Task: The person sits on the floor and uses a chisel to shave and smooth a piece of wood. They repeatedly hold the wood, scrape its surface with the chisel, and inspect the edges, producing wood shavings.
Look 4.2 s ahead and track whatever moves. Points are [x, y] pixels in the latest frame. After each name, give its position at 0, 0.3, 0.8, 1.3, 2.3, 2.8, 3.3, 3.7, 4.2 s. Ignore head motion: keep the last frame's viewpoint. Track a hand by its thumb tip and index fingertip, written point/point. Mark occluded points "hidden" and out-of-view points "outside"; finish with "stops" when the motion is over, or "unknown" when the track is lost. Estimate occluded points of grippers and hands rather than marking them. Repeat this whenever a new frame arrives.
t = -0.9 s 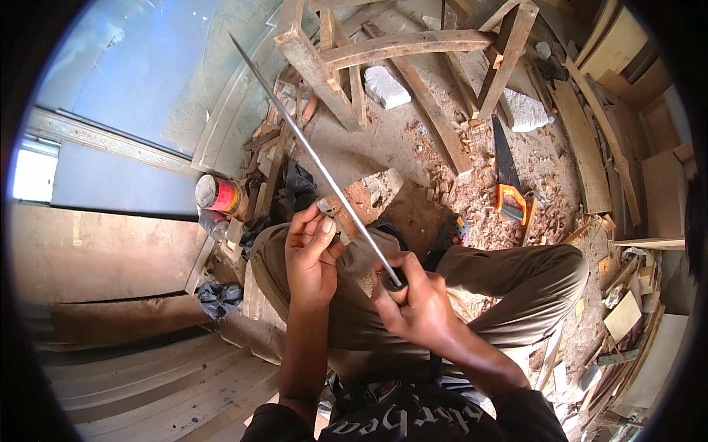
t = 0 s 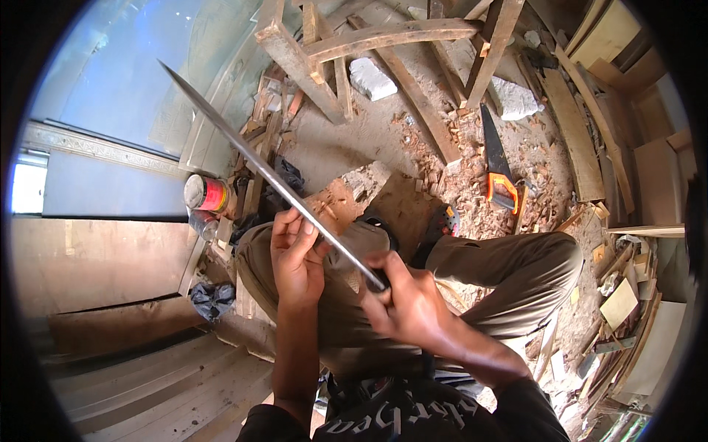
long machete-like blade with wooden handle: [282, 188] [285, 181] [312, 191] [334, 210] [463, 201] [578, 141] [473, 85] [437, 122] [415, 132]
weathered wooden beam with notched ends: [344, 199] [345, 200] [342, 201] [343, 197] [347, 215] [485, 121] [394, 134] [378, 137] [357, 148]
left hand: [303, 235]/[295, 211] [303, 230]/[295, 211] [302, 234]/[294, 213] [299, 227]/[290, 205] [223, 261]/[225, 222] [275, 170]/[248, 147] [393, 122]/[370, 88] [371, 137]/[348, 132] [321, 153]/[327, 142]
right hand: [369, 291]/[373, 263] [371, 286]/[372, 260] [374, 276]/[378, 253] [379, 266]/[379, 242] [451, 192]/[443, 200] [547, 130]/[537, 122] [435, 146]/[442, 139] [402, 146]/[396, 161] [383, 152]/[376, 163]

